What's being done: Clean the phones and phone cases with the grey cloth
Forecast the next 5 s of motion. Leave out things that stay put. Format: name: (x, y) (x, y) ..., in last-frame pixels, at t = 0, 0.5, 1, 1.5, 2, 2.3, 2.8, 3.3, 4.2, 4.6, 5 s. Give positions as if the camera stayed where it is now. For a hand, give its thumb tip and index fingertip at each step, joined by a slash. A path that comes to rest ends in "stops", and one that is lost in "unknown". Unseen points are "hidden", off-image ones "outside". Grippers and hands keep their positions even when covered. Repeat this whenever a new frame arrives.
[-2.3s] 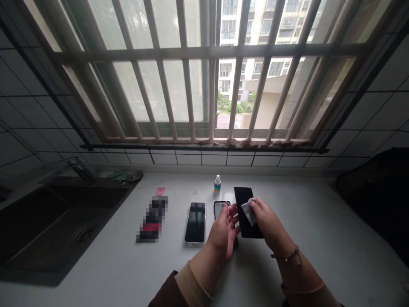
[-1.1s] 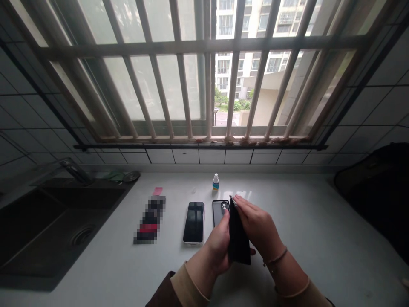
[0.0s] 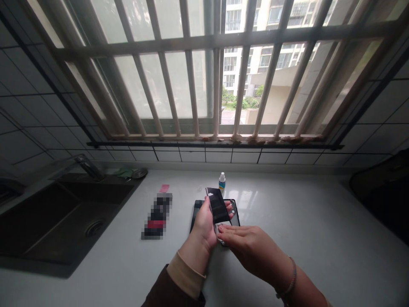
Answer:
black smartphone: (219, 211) (233, 227) (231, 223) (220, 213) (231, 219) (238, 226) (240, 232) (240, 232) (238, 226) (228, 217) (221, 209)
grey cloth: (222, 230) (257, 199) (233, 211) (230, 231) (258, 205) (257, 203) (248, 202) (241, 200) (232, 207) (227, 214) (223, 232)
left hand: (209, 195)/(226, 199) (225, 199)/(247, 212) (224, 201)/(239, 206) (212, 197)/(228, 201) (221, 196)/(245, 207) (230, 201)/(251, 212) (235, 207)/(248, 218) (233, 205)/(251, 219) (227, 201)/(243, 201) (219, 197)/(238, 203) (212, 193)/(230, 195)
right hand: (229, 241)/(214, 240) (261, 198)/(256, 195) (238, 219)/(228, 213) (237, 245)/(224, 247) (262, 197)/(256, 197) (263, 197)/(254, 196) (252, 202)/(246, 206) (248, 207)/(240, 199) (242, 221)/(226, 207) (238, 230)/(221, 217) (233, 249)/(217, 245)

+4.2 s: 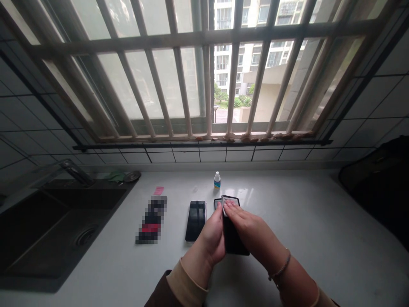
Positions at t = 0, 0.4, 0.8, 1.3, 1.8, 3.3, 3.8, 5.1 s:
black smartphone: (233, 226) (223, 218) (216, 209) (226, 221) (235, 237) (233, 219) (235, 226) (231, 236)
grey cloth: (228, 206) (222, 214) (218, 234) (255, 202) (241, 201) (238, 209) (242, 212) (244, 230)
left hand: (222, 201)/(237, 201) (213, 198)/(233, 202) (206, 194)/(225, 195) (216, 197)/(238, 204) (232, 210)/(247, 224) (243, 229)/(243, 207) (238, 241)/(240, 209) (223, 239)/(245, 225)
right hand: (238, 221)/(221, 207) (234, 230)/(216, 218) (228, 250)/(212, 247) (260, 193)/(254, 194) (246, 203)/(240, 205) (247, 227)/(236, 215) (251, 227)/(244, 214) (251, 232)/(242, 223)

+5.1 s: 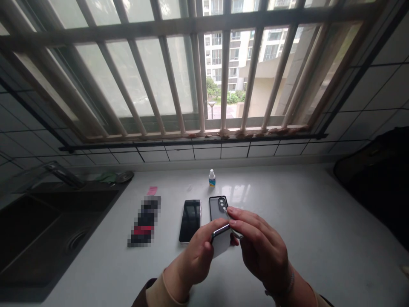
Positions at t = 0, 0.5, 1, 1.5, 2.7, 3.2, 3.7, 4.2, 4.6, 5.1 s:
black smartphone: (222, 238) (226, 246) (227, 250) (224, 250) (214, 229) (198, 218) (216, 241) (191, 214) (189, 216) (186, 216)
grey cloth: (235, 232) (243, 232) (245, 240) (238, 250) (218, 208) (208, 232) (226, 204) (208, 226) (217, 223) (217, 222)
left hand: (212, 242)/(238, 225) (208, 265)/(240, 237) (209, 268)/(242, 239) (219, 263)/(241, 236) (202, 205)/(217, 203) (192, 201)/(203, 205) (213, 207)/(225, 216) (177, 203)/(195, 197) (176, 201)/(189, 195) (182, 202)/(187, 200)
right hand: (243, 233)/(232, 225) (251, 239)/(243, 227) (252, 246)/(246, 234) (244, 251)/(233, 242) (227, 224)/(214, 208) (219, 241)/(203, 233) (234, 220)/(223, 205) (219, 239)/(204, 229) (222, 223)/(212, 213) (222, 225)/(212, 211)

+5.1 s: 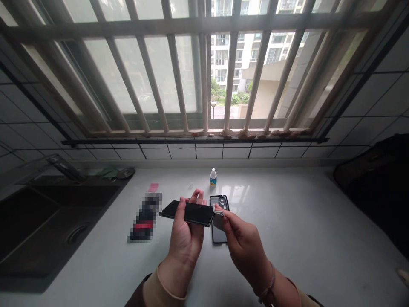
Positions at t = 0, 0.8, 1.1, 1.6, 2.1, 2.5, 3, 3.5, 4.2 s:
black smartphone: (187, 213) (193, 217) (194, 216) (192, 216) (203, 224) (216, 242) (220, 242) (217, 233) (201, 215)
grey cloth: (219, 220) (231, 221) (230, 215) (214, 230) (233, 221) (234, 205) (232, 204) (228, 206) (220, 230)
left hand: (184, 200)/(189, 198) (178, 203)/(194, 200) (177, 202)/(193, 203) (179, 203)/(194, 205) (188, 199)/(211, 205) (217, 208)/(235, 227) (223, 210)/(227, 227) (218, 207)/(224, 210) (188, 198)/(192, 196)
right hand: (224, 223)/(214, 209) (240, 222)/(232, 210) (239, 214)/(231, 206) (223, 241)/(211, 225) (244, 218)/(234, 210) (243, 203)/(235, 198) (239, 212)/(231, 201) (236, 216)/(227, 204) (229, 229)/(219, 233)

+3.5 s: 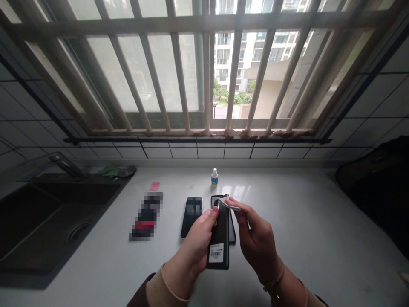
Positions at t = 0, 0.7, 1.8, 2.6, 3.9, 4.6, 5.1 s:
black smartphone: (219, 233) (202, 214) (221, 236) (223, 238) (223, 230) (222, 226) (221, 221)
grey cloth: (230, 206) (222, 230) (220, 212) (238, 217) (233, 188) (230, 186) (230, 185)
left hand: (220, 207)/(226, 210) (190, 197)/(194, 196) (211, 205)/(226, 212) (213, 205)/(235, 223) (213, 207)/(231, 218) (210, 205)/(230, 216) (210, 205)/(224, 208)
right hand: (239, 216)/(229, 204) (231, 229)/(221, 233) (224, 223)/(214, 215) (241, 206)/(231, 212) (235, 181)/(231, 182) (236, 181)/(236, 182) (226, 199)/(227, 212)

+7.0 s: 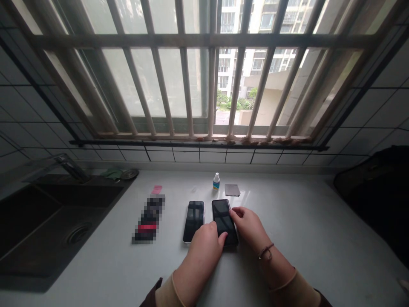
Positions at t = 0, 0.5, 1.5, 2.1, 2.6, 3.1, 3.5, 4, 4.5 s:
black smartphone: (224, 222) (225, 220) (220, 225) (219, 211) (217, 206) (213, 211) (220, 232) (233, 219) (232, 221)
black phone case: (224, 223) (225, 221) (220, 226) (220, 212) (217, 206) (213, 211) (221, 232) (233, 219) (232, 222)
smartphone in a clear case: (194, 221) (194, 221) (194, 221) (194, 221) (194, 221) (194, 221) (194, 221) (196, 220) (205, 220)
left hand: (223, 233)/(218, 232) (226, 233)/(221, 229) (207, 200)/(208, 204) (202, 198)/(205, 203) (199, 196)/(203, 198) (200, 198)/(202, 203) (208, 201)/(208, 207) (207, 217)/(193, 205) (211, 218)/(202, 203)
right hand: (230, 210)/(229, 212) (228, 208)/(230, 214) (225, 213)/(223, 221) (240, 200)/(233, 214) (242, 200)/(233, 215) (235, 202)/(232, 203) (220, 220)/(226, 230) (236, 210)/(237, 217) (237, 215)/(242, 216)

